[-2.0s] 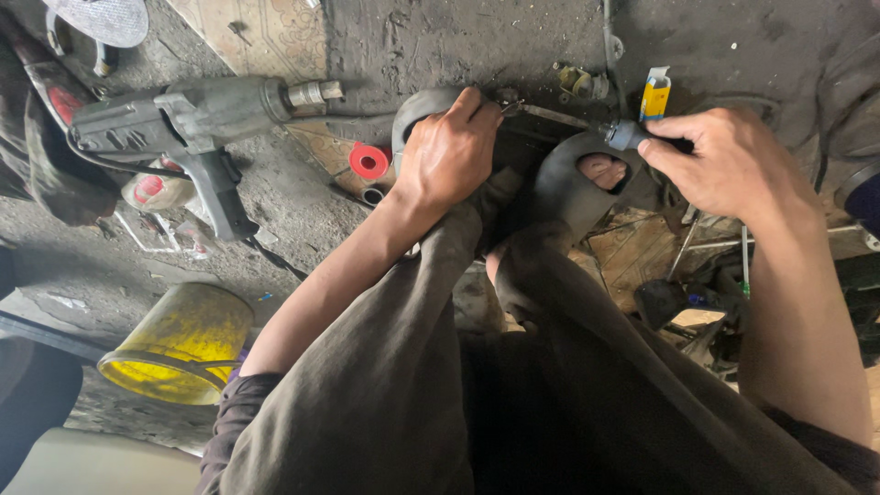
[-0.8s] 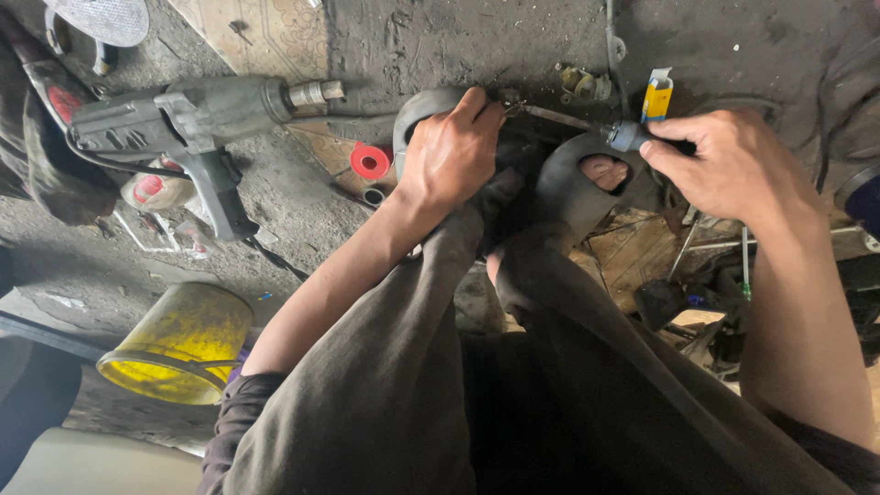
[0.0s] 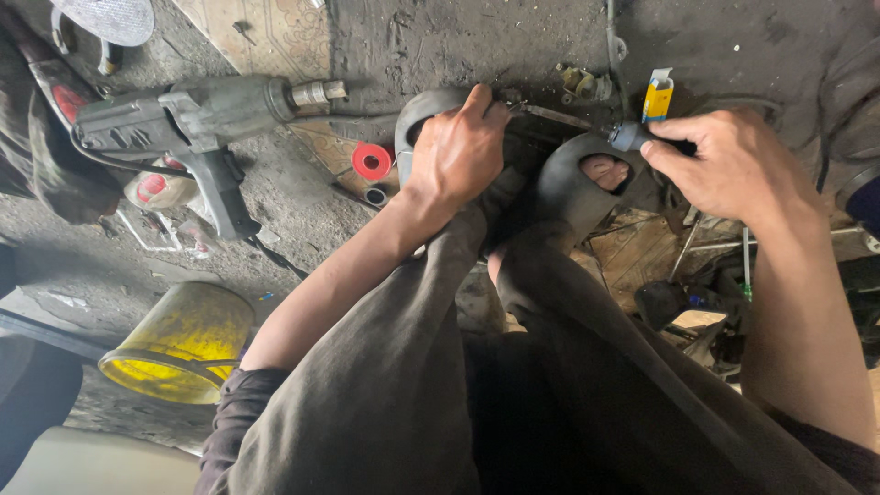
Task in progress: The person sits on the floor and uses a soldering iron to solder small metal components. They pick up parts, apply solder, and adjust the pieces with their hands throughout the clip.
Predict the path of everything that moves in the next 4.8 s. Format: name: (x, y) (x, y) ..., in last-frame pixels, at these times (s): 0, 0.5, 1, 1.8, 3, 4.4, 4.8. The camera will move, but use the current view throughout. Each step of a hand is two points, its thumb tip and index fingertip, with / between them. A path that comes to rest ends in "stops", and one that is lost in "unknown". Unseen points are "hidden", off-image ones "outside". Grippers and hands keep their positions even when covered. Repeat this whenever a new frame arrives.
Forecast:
left hand: (492, 128)/(496, 123) (493, 130)/(498, 120) (494, 132)/(494, 122) (479, 124)/(493, 108) stops

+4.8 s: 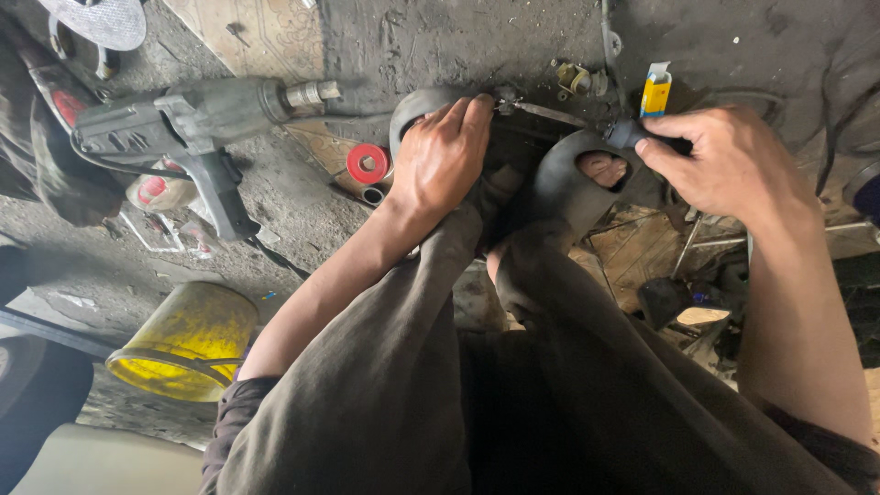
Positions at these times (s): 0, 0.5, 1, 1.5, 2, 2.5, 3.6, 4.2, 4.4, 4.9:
soldering iron with blue-grey handle: (622, 133) (622, 135) (622, 135) (623, 134) (619, 132) (617, 130) (650, 134) (711, 219) (709, 218) (698, 246)
dark metal component with terminals: (503, 106) (503, 106) (503, 106) (503, 106) (503, 106) (503, 106) (494, 106) (445, 211) (442, 211) (432, 230)
left hand: (485, 120)/(481, 103) (486, 121)/(482, 105) (483, 121)/(479, 114) (413, 57)/(411, 47) (416, 70)/(378, 11) (480, 126)/(477, 76) (496, 129)/(494, 73) (454, 226)/(452, 173) (448, 229)/(446, 175) (457, 239)/(448, 185)
right hand: (645, 150)/(654, 126) (644, 151)/(652, 126) (643, 150)/(653, 127) (645, 150)/(652, 129) (643, 148)/(651, 124) (643, 146)/(650, 121) (681, 154)/(687, 131) (738, 237)/(727, 203) (739, 242)/(726, 202) (732, 274)/(712, 220)

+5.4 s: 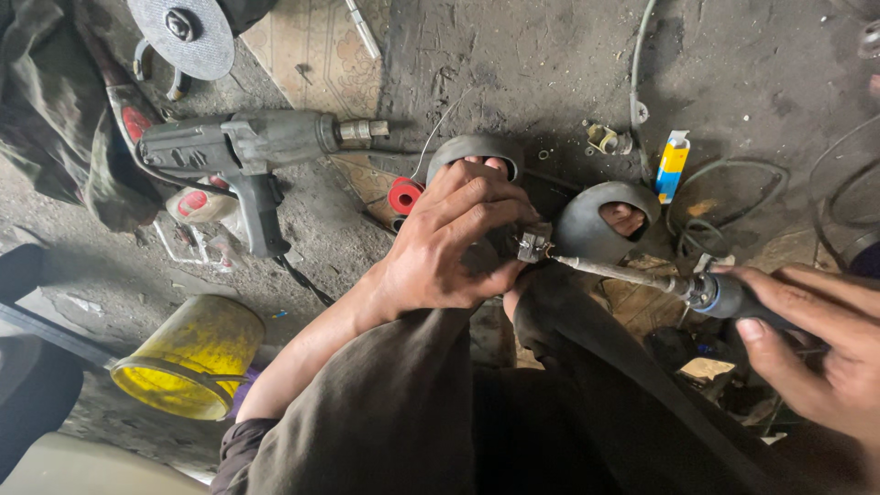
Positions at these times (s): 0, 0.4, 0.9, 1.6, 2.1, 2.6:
left hand: (539, 255)/(551, 198) (522, 261)/(532, 210) (521, 262)/(529, 212) (517, 260)/(530, 210) (522, 256)/(534, 208) (521, 254)/(532, 206)

